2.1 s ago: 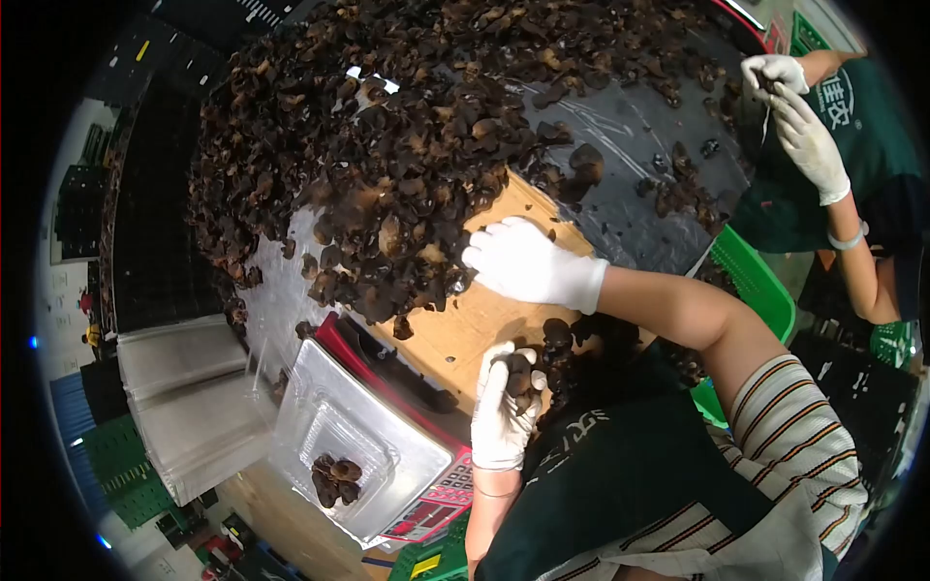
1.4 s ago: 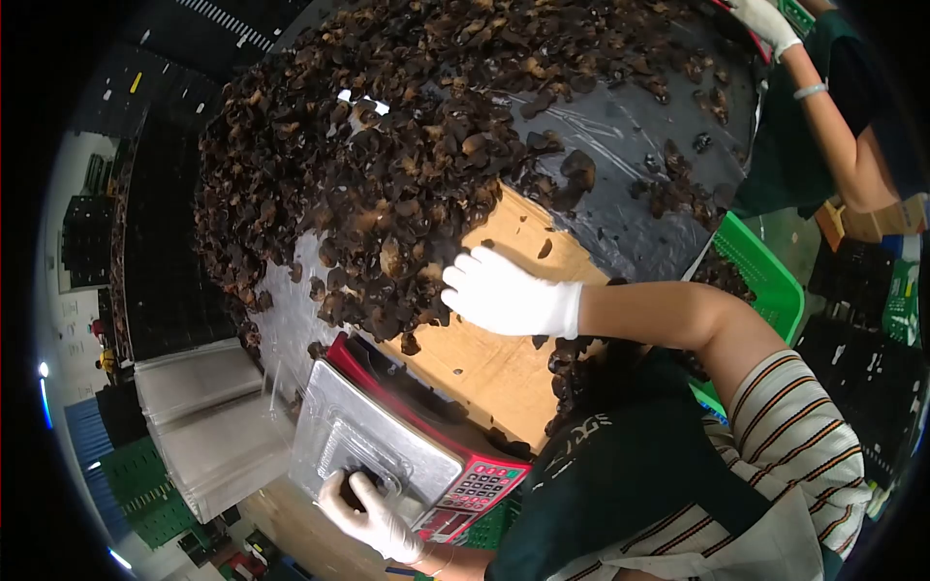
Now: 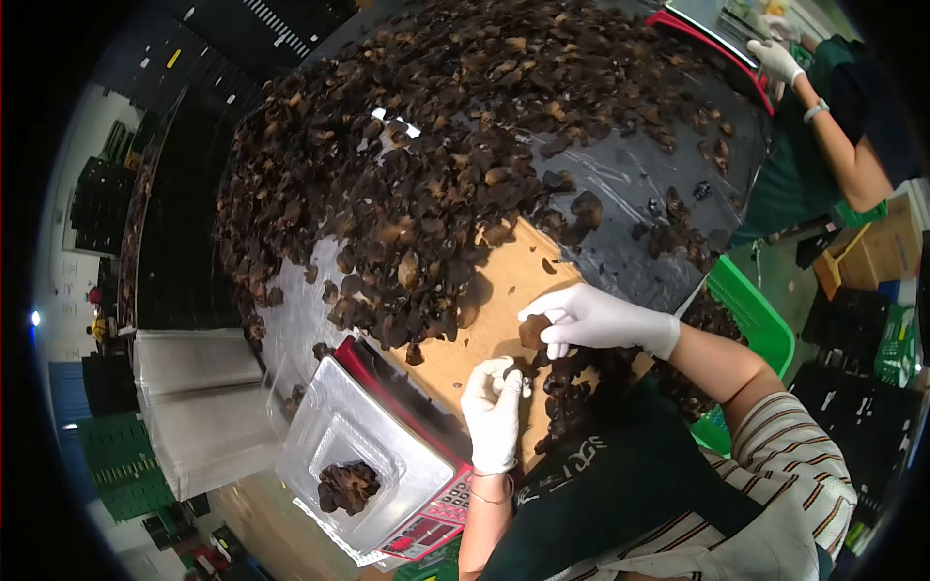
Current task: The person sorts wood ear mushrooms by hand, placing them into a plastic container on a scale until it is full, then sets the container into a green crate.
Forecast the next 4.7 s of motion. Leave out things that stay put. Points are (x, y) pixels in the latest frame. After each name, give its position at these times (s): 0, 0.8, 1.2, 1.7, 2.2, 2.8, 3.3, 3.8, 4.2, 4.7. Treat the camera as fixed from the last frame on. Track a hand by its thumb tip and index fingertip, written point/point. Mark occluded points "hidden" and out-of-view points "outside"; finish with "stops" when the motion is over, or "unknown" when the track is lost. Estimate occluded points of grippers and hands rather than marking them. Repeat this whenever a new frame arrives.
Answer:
small bunch of wood ear mushrooms: (535, 331) (494, 393) (508, 365) (529, 356) (516, 383) (389, 493) hidden hidden hidden hidden
round light brown wood ear mushroom: hidden hidden hidden hidden hidden hidden (522, 404) (348, 505) (317, 455) (317, 455)
crinkled black wood ear clump: hidden hidden hidden hidden hidden hidden hidden hidden (563, 181) (593, 221)
left hand: (517, 374)/(511, 363) (480, 384)/(487, 369) (513, 373)/(500, 349) (536, 389)/(515, 361) (513, 396)/(513, 369) (390, 487)/(376, 472) (513, 453)/(470, 413) (354, 493)/(325, 485) (383, 480)/(340, 470) (544, 390)/(528, 357)
right hand: (549, 335)/(521, 319) (493, 286)/(491, 276) (538, 371)/(526, 364) (543, 352)/(513, 332) (537, 388)/(509, 359) (508, 437)/(500, 427) (534, 390)/(519, 394) (533, 365)/(521, 359) (579, 231)/(575, 203) (575, 274)/(563, 303)

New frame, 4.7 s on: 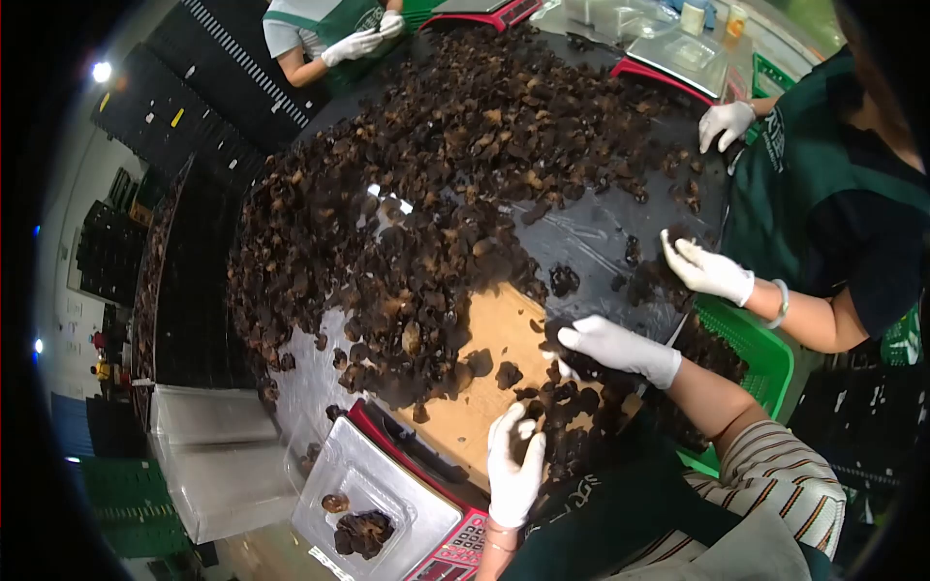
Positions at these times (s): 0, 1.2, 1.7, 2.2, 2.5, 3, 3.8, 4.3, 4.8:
left hand: (539, 437)/(522, 409) (497, 440)/(514, 420) (519, 434)/(508, 421) (545, 437)/(527, 414) (550, 436)/(536, 416) (538, 429)/(521, 406) (504, 430)/(508, 408) (534, 432)/(517, 407) (535, 438)/(523, 416)
right hand: (556, 332)/(549, 358) (546, 399)/(501, 367) (534, 425)/(497, 386) (569, 411)/(562, 406) (539, 294)/(522, 281) (558, 341)/(540, 345) (528, 417)/(511, 407) (469, 351)/(448, 336) (525, 385)/(510, 385)

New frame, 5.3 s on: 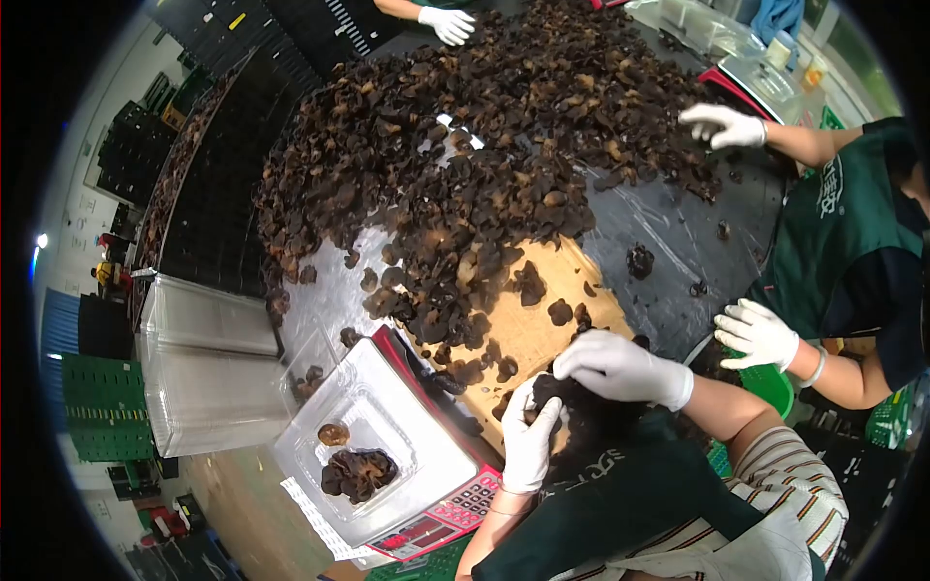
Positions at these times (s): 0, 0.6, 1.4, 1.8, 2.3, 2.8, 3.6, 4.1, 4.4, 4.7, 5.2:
handful of dark wood ear mushrooms: (541, 395) (531, 407) (538, 404) (529, 412) (547, 411) (542, 422) (543, 426) (549, 426) (552, 424) (549, 423) (371, 490)
left hand: (556, 401)/(549, 376) (537, 411)/(524, 393) (529, 405)/(517, 379) (519, 409)/(513, 387) (563, 410)/(551, 384) (558, 411)/(549, 396) (555, 411)/(552, 401) (559, 415)/(556, 403) (561, 416)/(557, 402) (562, 415)/(558, 401) (375, 480)/(361, 465)
right hand: (575, 372)/(562, 374) (508, 320)/(485, 311) (575, 382)/(553, 359) (582, 421)/(571, 412) (571, 402)/(545, 367) (572, 413)/(571, 403) (581, 399)/(589, 395) (578, 407)/(583, 404) (582, 410)/(580, 403) (577, 410)/(582, 406) (525, 389)/(533, 383)

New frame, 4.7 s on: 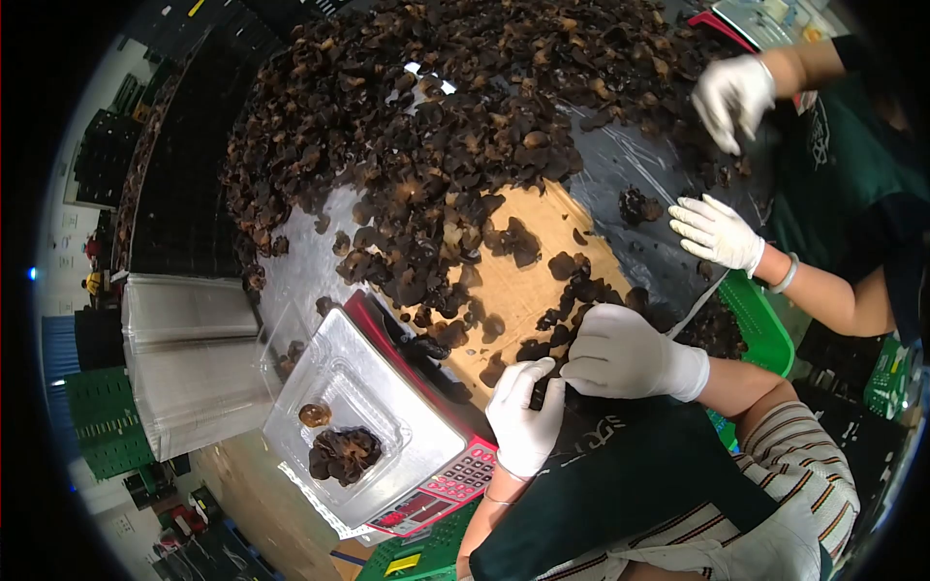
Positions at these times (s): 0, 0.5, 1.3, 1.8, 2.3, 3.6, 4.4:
handful of dark wood ear mushrooms: (541, 389) (353, 476) (325, 410) stops
handful of brown wood ear mushrooms: hidden hidden hidden hidden hidden (524, 305) (534, 362)
left hand: (554, 379)/(549, 364) (353, 467)/(336, 452) (527, 380)/(507, 354) (550, 374)/(518, 331) (564, 376)/(549, 343) (538, 368)/(517, 334) (546, 372)/(524, 340)
right hand: (571, 374)/(576, 371) (511, 353)/(520, 346) (521, 376)/(523, 351) (492, 297)/(462, 238) (611, 307)/(595, 290) (528, 324)/(518, 302) (554, 330)/(558, 349)

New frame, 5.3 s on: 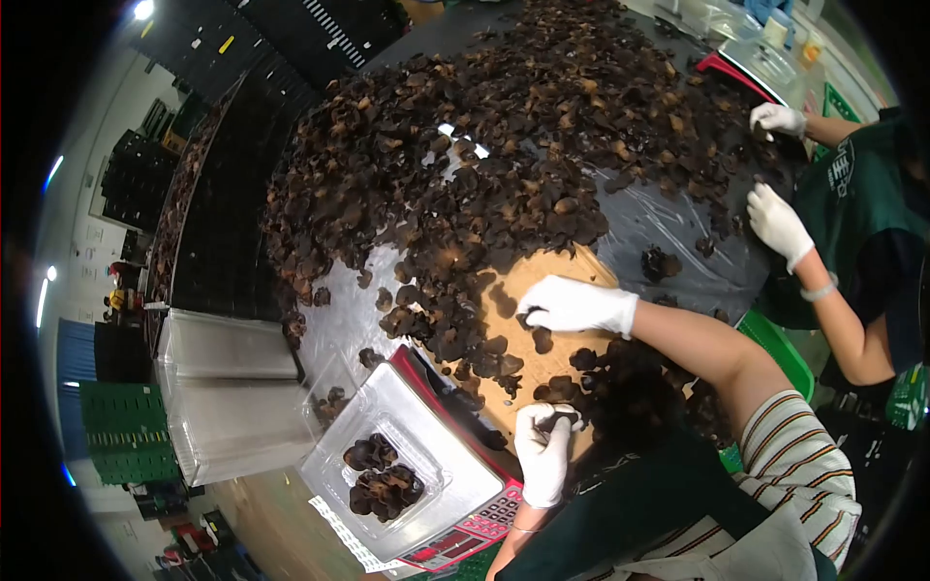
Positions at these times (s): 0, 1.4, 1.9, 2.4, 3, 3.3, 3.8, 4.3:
handful of brown wood ear mushrooms: (558, 421) (543, 431) (556, 409) (582, 442) (578, 436) (578, 433) (575, 434) (547, 411)
left hand: (564, 421)/(551, 403) (561, 416)/(550, 420) (575, 420)/(547, 390) (585, 426)/(589, 417) (589, 424)/(590, 422) (577, 418)/(585, 411) (575, 418)/(578, 408) (546, 411)/(537, 386)
right hand: (529, 316)/(518, 308) (592, 387)/(568, 366) (598, 395)/(581, 371) (492, 385)/(477, 364) (575, 309)/(564, 305) (535, 349)/(520, 333) (511, 317)/(504, 307) (549, 398)/(540, 391)

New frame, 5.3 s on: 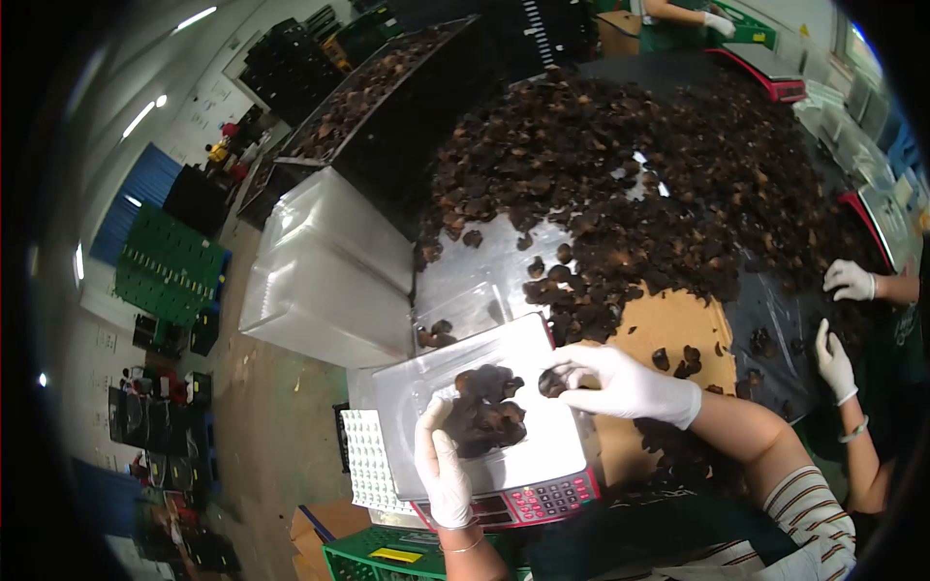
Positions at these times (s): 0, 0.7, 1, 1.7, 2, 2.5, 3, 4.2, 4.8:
pile of dark mushroom scraps: (680, 453) (680, 453) (680, 453) (766, 481) (756, 491) (756, 491) (756, 491) hidden hidden
crinkled black wood ear clump: (761, 343) (761, 343) (761, 343) (761, 343) (762, 347) (748, 390) hidden hidden hidden
left hand: (437, 429)/(439, 402) (641, 492)/(653, 455) (660, 496)/(647, 433) (738, 517)/(773, 463) (605, 445)/(616, 398) (650, 487)/(673, 462) (717, 497)/(737, 474) (668, 442)/(657, 394) (661, 476)/(660, 434)
right hand: (560, 404)/(537, 365) (611, 399)/(612, 393) (673, 363)/(670, 347) (796, 441)/(796, 445) (782, 387)/(781, 382) (770, 406)/(770, 410) (761, 401)/(766, 372) (684, 417)/(677, 408) (603, 367)/(589, 339)

